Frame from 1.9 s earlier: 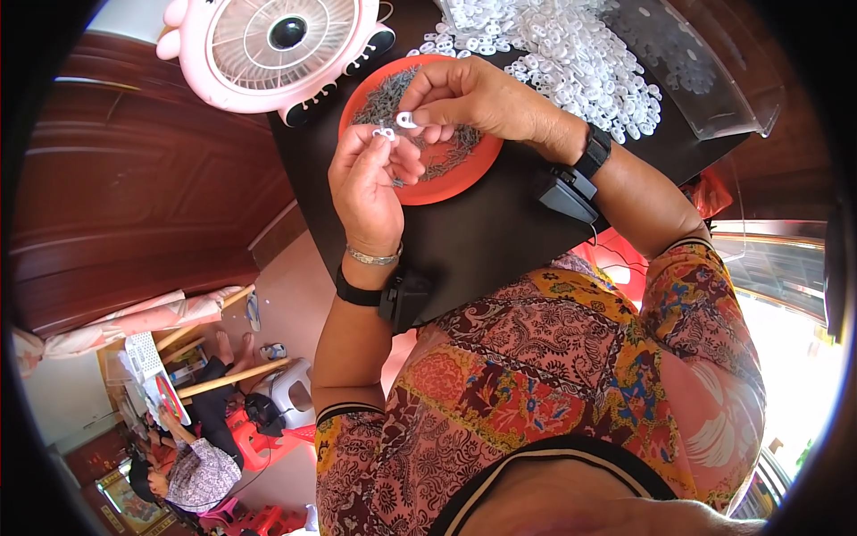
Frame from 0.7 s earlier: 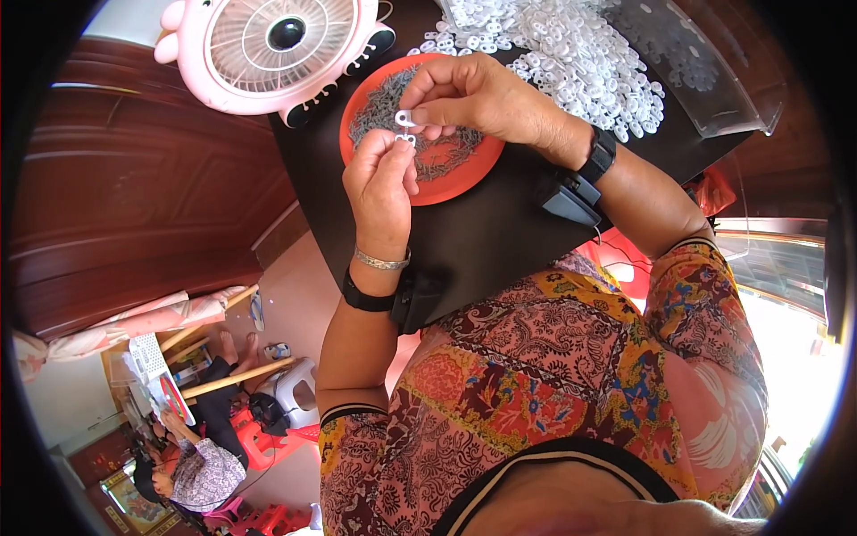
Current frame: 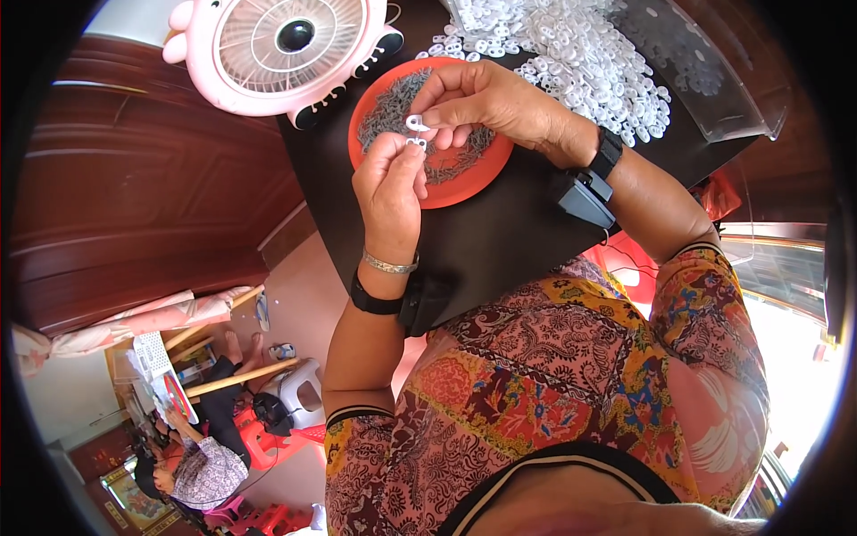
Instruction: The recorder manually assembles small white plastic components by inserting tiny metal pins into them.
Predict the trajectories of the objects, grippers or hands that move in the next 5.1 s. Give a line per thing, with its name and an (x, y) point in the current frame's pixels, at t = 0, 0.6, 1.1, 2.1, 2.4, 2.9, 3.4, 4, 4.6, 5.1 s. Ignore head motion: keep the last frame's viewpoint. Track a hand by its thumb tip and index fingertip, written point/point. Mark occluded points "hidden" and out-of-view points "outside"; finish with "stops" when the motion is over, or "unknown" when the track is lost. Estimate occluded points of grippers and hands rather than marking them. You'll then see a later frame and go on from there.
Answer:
left hand: (415, 144)/(420, 160) (410, 145)/(421, 156) (402, 140)/(420, 153) (394, 144)/(418, 159) (392, 137)/(417, 153) (389, 135)/(411, 148) (394, 134)/(416, 145) (391, 133)/(409, 142) (387, 136)/(401, 145) (389, 138)/(402, 146)
right hand: (426, 119)/(417, 118) (425, 142)/(414, 131) (426, 165)/(415, 141) (418, 168)/(415, 153) outside (532, 60)/(528, 47) (512, 61)/(508, 54) (424, 144)/(409, 133) (447, 140)/(436, 126) (442, 134)/(435, 124)

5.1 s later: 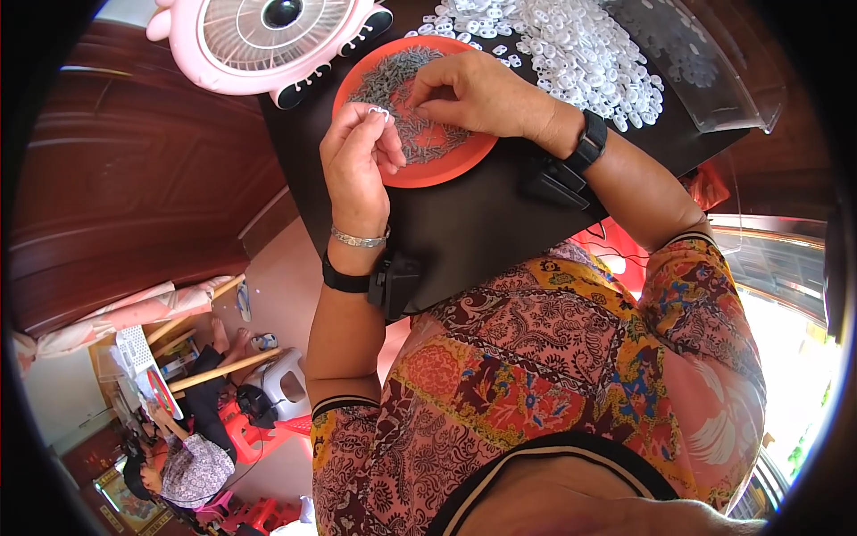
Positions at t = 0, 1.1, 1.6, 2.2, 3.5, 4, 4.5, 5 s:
small white plastic piece: (380, 111) (420, 120) (416, 123) (401, 115) (417, 122) (397, 115) (408, 119) (411, 121)
left hand: (375, 114)/(388, 123) (418, 122)/(420, 128) (412, 125)/(422, 128) (399, 116)/(409, 129) (414, 126)/(423, 133) (396, 116)/(405, 127) (409, 122)/(414, 133) (414, 124)/(417, 135)
right hand: (430, 112)/(423, 102) (408, 97)/(430, 114) (407, 105)/(422, 118) (409, 83)/(411, 98) (409, 106)/(422, 125) (419, 96)/(425, 96) (422, 110)/(429, 104) (426, 109)/(430, 104)

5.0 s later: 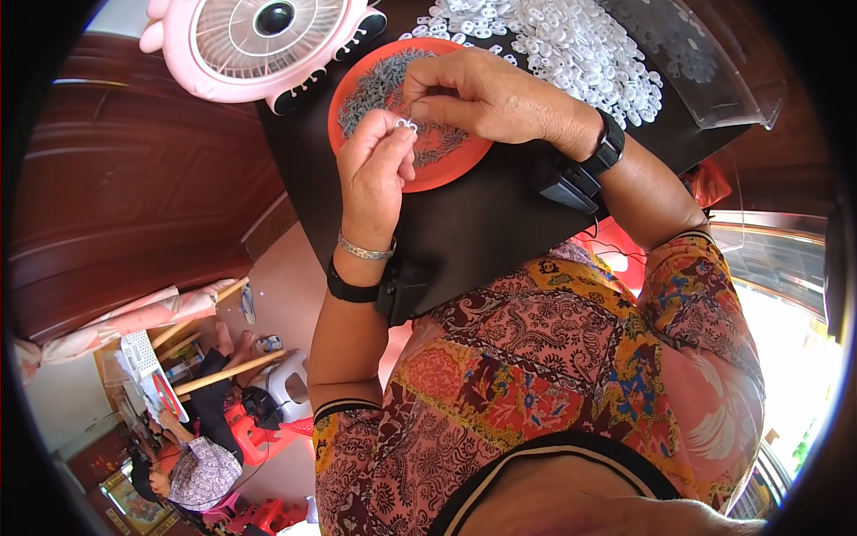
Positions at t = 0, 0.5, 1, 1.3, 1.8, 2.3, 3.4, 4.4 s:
small white plastic piece: (406, 125) (411, 124) (371, 119) (347, 109) hidden hidden (383, 126) (381, 119)
small white plastic piece: hidden hidden hidden hidden hidden hidden (482, 36) (402, 115)
left hand: (408, 128)/(412, 139) (414, 128)/(419, 138) (374, 122)/(380, 130) (345, 113)/(355, 123) (373, 125)/(379, 131) (363, 120)/(371, 132) (378, 129)/(389, 140) (374, 124)/(391, 131)
right hand: (420, 113)/(425, 108) (420, 118)/(426, 112) (470, 71)/(454, 33) (588, 66)/outside unknown

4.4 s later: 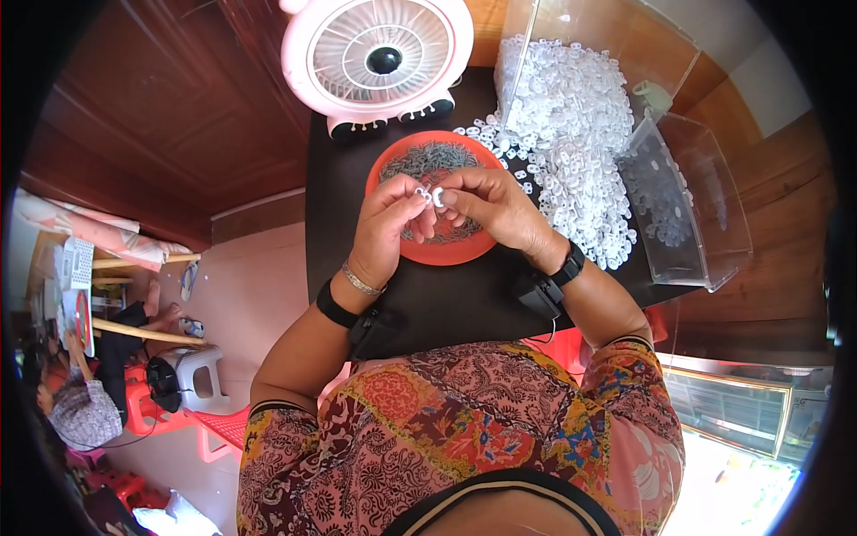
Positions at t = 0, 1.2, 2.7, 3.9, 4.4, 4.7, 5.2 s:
small white plastic piece: (423, 193) (424, 197) (428, 203) (439, 213) stops
left hand: (417, 194)/(425, 205) (422, 197)/(423, 210) (426, 205)/(428, 220) (422, 203)/(436, 224) stops
right hand: (445, 200)/(436, 199) (450, 186)/(442, 177) (439, 210)/(434, 196) (435, 224)/(436, 210) stops

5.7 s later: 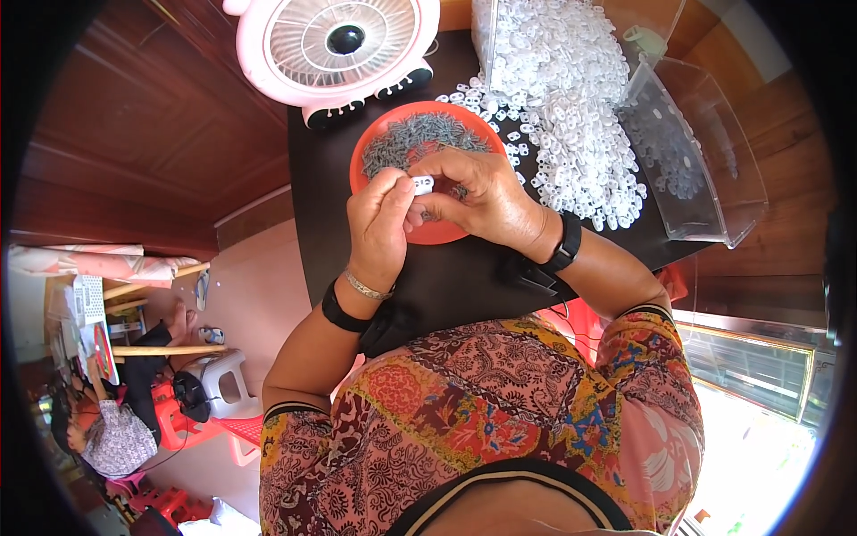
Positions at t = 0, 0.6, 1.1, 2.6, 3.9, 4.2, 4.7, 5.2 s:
small white plastic piece: (420, 186) (433, 158) hidden hidden hidden hidden hidden hidden
small white plastic piece: (422, 184) (433, 158) hidden hidden hidden hidden hidden hidden
small white plastic piece: hidden hidden hidden (399, 165) (431, 188) (420, 177) (429, 183) (428, 182)
left hand: (404, 180)/(419, 193) (400, 179)/(417, 192) (411, 181)/(426, 195) (394, 164)/(405, 180) (428, 190)/(432, 202) (416, 178)/(422, 194) (427, 184)/(431, 199) (427, 183)/(431, 198)
right hand: (421, 207)/(416, 176) (446, 170)/(444, 144) (608, 85)/(609, 72) (459, 181)/(454, 173) (444, 193)/(443, 191) (445, 175)/(442, 173) stops

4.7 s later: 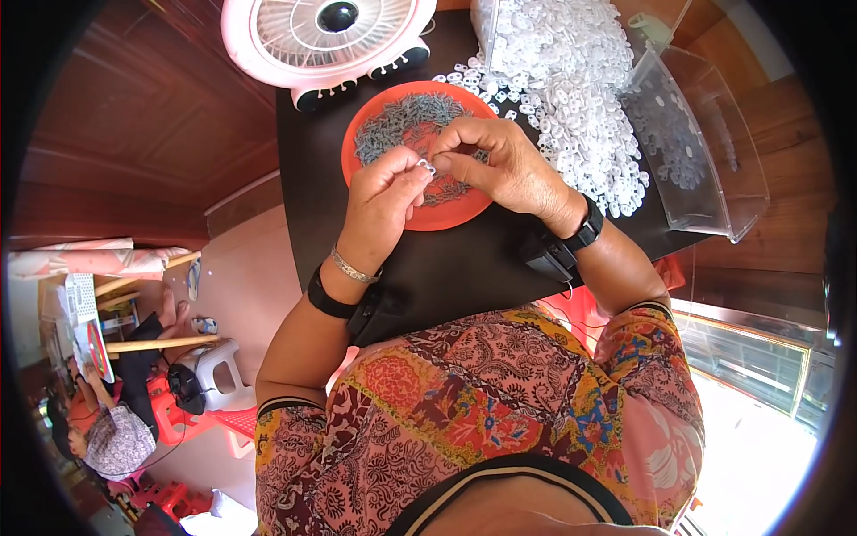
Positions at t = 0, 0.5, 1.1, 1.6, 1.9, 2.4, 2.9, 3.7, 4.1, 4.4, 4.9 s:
small white plastic piece: (426, 166) (425, 165) (422, 170) (396, 151) (404, 155) (415, 160) (414, 158) (417, 162) stops
small white plastic piece: hidden hidden hidden hidden (526, 101) (454, 123) (423, 154) (432, 145) stops
left hand: (424, 168)/(428, 183) (424, 167)/(428, 182) (426, 176)/(424, 190) (394, 152)/(401, 166) (398, 154)/(409, 168) (407, 157)/(418, 172) (408, 156)/(420, 171) (414, 165)/(419, 178) stops
right hand: (441, 163)/(439, 163) (440, 161)/(441, 161) (439, 171)/(444, 171) (541, 79)/(543, 74) (531, 105)/(531, 103) (460, 130)/(452, 121) (436, 167)/(429, 156) (445, 155)/(433, 140) (446, 152)/(436, 142) (449, 149)/(438, 141) (443, 156)/(434, 148)

